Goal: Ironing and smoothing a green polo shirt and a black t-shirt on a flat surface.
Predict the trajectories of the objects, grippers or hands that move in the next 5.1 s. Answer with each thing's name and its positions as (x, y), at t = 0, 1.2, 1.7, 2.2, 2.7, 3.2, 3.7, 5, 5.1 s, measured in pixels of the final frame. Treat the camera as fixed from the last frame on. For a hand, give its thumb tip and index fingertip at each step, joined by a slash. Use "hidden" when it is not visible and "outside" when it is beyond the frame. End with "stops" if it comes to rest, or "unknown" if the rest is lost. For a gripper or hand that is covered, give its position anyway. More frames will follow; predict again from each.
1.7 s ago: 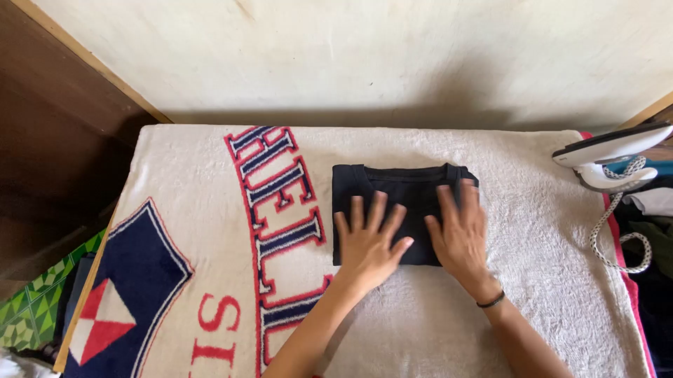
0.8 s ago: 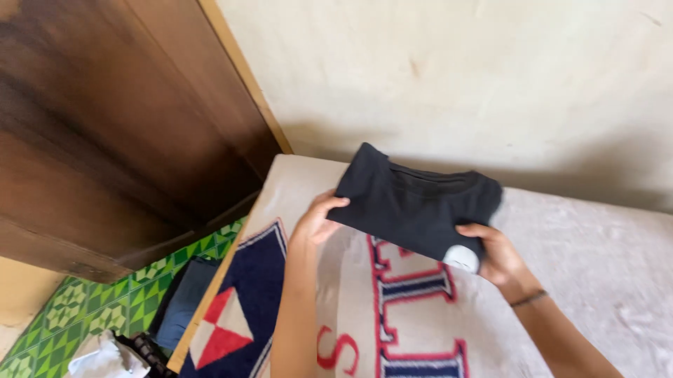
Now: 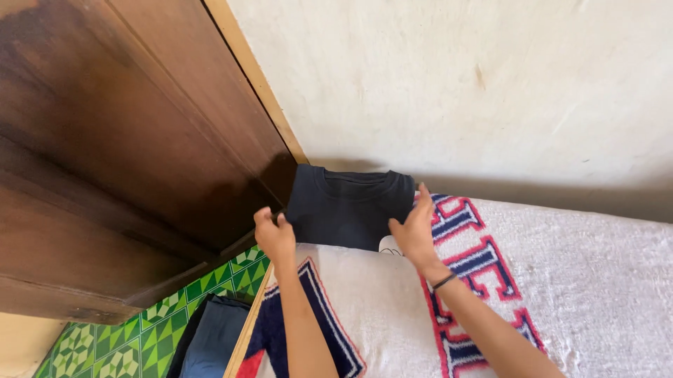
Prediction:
folded black t-shirt: (350, 211) (409, 233) stops
green long-sleeved polo shirt: outside outside outside outside outside outside (409, 244) (535, 256) (533, 255)
left hand: (281, 215)/(269, 210) outside outside outside outside (520, 255)/(508, 198) (372, 256)/(397, 215) (494, 249)/(455, 222) (525, 273)/(501, 240)
right hand: (391, 223)/(415, 194) outside outside outside unknown

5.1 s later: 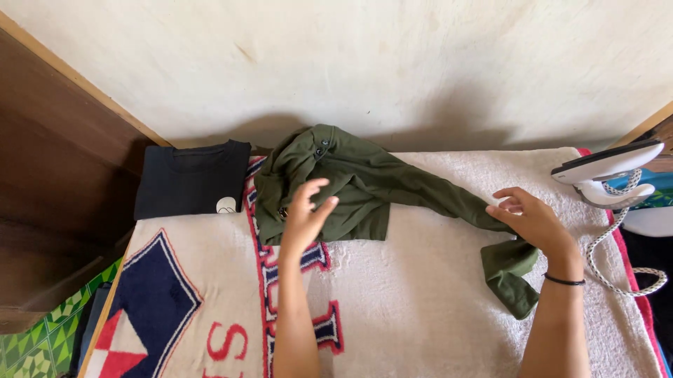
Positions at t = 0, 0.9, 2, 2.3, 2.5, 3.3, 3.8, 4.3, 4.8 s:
green long-sleeved polo shirt: (342, 187) (311, 191) (389, 240) (370, 229) (395, 252) (306, 216) (301, 245) (320, 241) (304, 245)
left hand: (333, 201)/(321, 180) (222, 199)/(216, 187) (322, 229)/(328, 231) (214, 187)/(241, 167) (306, 246)/(295, 214) (162, 151)/(156, 142) (346, 305)/(352, 264) (337, 241)/(315, 206) (256, 247)/(261, 216)
right hand: (490, 210)/(497, 198) (475, 190)/(466, 184) (461, 190)/(453, 174) (516, 212)/(492, 189) (457, 270)/(443, 248) (460, 233)/(467, 219) (430, 224)/(403, 203) (503, 165)/(508, 155) (465, 283)/(455, 274)

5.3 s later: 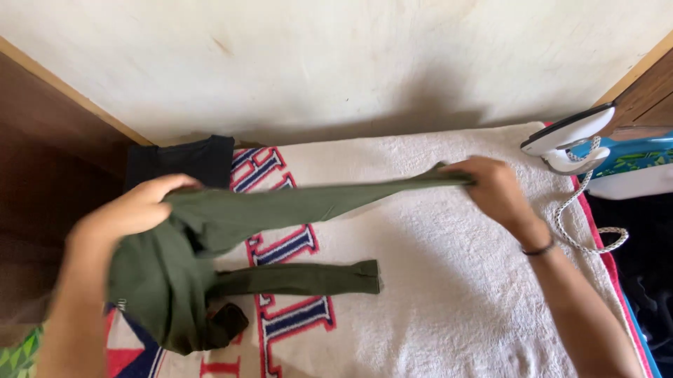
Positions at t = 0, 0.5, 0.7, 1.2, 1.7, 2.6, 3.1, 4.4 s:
green long-sleeved polo shirt: (210, 236) (266, 254) (267, 259) (257, 260) (255, 261) (257, 254) (251, 249) (232, 250)
left hand: (169, 215)/(200, 195) (272, 296)/(286, 262) (285, 213)/(291, 200) (313, 229)/(316, 224) (305, 237)/(310, 236) (326, 223)/(322, 220) (318, 188)/(313, 188) (258, 210)/(284, 187)
right hand: (456, 182)/(441, 169) (560, 256)/(521, 221) (523, 217)/(510, 203) (510, 193)/(511, 189) (517, 190)/(520, 191) (521, 191)/(519, 190) (529, 189)/(525, 187) (538, 152)/(516, 143)

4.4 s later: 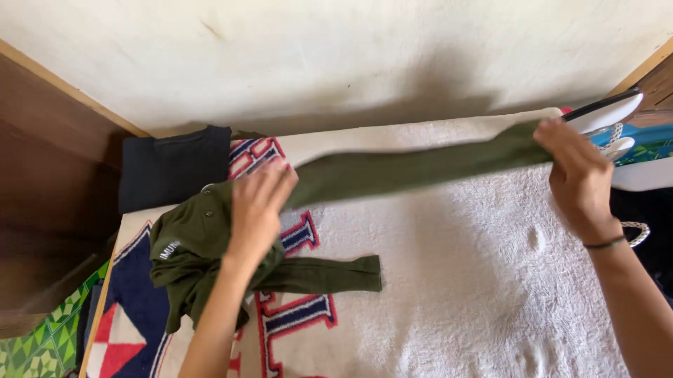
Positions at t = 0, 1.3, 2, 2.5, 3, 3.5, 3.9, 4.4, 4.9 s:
green long-sleeved polo shirt: (237, 239) (261, 246) (265, 245) (262, 237) (264, 238) (270, 236) (269, 235) (275, 228) (278, 234)
white corded clothes iron: (605, 121) (605, 121) (605, 121) (605, 121) (584, 118) (555, 228) (537, 174) (529, 228) (519, 159)
left hand: (264, 200)/(292, 177) (376, 196)/(376, 195) (413, 204)/(409, 197) (412, 173)/(407, 169) (444, 184)/(426, 177) (466, 177)/(454, 176) (463, 173)/(454, 175) (462, 170)/(456, 170) (430, 172)/(427, 170)
right hand: (562, 147)/(539, 136) (514, 185)/(509, 179) (508, 180)/(508, 176) (515, 176)/(516, 173) (589, 146)/(592, 153) (547, 220)/(549, 202) (532, 154)/(538, 144) (516, 223)/(519, 210) (504, 135)/(508, 124)

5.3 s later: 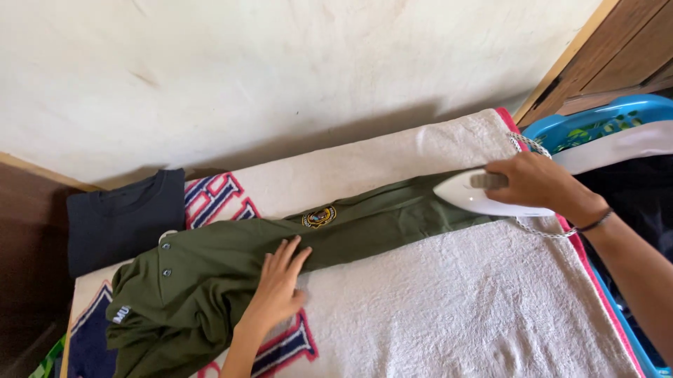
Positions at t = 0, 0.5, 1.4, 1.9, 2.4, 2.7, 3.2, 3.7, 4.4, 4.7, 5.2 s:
green long-sleeved polo shirt: (226, 278) (216, 286) (215, 288) (219, 289) (227, 279) (227, 281) (222, 281) (219, 285) (223, 288) stops
white corded clothes iron: (486, 193) (460, 218) (463, 206) (463, 213) (485, 204) (465, 214) (455, 211) (447, 225) (442, 214) (438, 197) (435, 195)
left hand: (301, 294)/(309, 250) (263, 288)/(285, 252) (265, 295)/(276, 250) (351, 216)/(352, 215) (349, 213)/(346, 209) (359, 212)/(353, 206) (367, 206)/(366, 203) (383, 210)/(379, 202) (377, 199)/(376, 195) (382, 192)/(381, 187) (361, 211)/(358, 203)
right hand: (487, 188)/(494, 181) (460, 216)/(470, 212) (470, 199)/(473, 195) (471, 207)/(468, 199) (487, 201)/(495, 198) (472, 211)/(465, 203) (463, 202)/(463, 203) (449, 222)/(440, 214) (447, 209)/(446, 208) (447, 184)/(445, 181) (441, 182)/(441, 183)

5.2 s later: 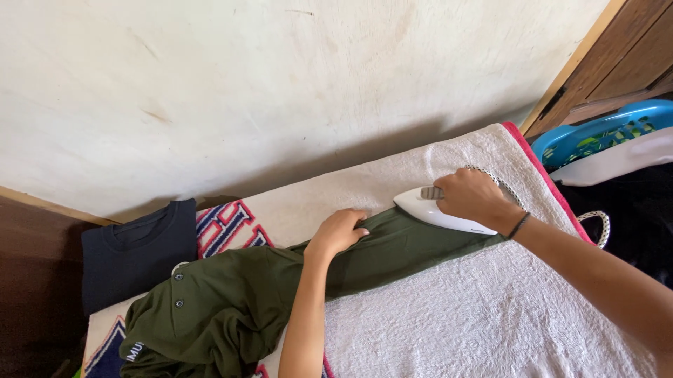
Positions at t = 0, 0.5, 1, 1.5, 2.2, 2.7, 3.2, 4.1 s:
green long-sleeved polo shirt: (231, 305) (233, 305) (226, 310) (231, 312) (221, 322) (216, 321) (220, 311) (227, 325)
white corded clothes iron: (442, 210) (419, 238) (386, 218) (433, 245) (407, 244) (363, 266) (364, 254) (535, 115)
left hand: (367, 227)/(363, 218) (353, 215)/(351, 215) (340, 250)/(323, 235) (342, 251)/(325, 231) (277, 322)/(290, 283) (274, 327)/(272, 276) (269, 324)/(262, 274) (290, 289)/(284, 270)
right hand: (447, 196)/(447, 196) (427, 231)/(420, 230) (388, 206)/(387, 202) (440, 239)/(435, 234) (411, 232)/(417, 237) (370, 258)/(370, 256) (371, 246)/(375, 244) (530, 152)/(547, 128)

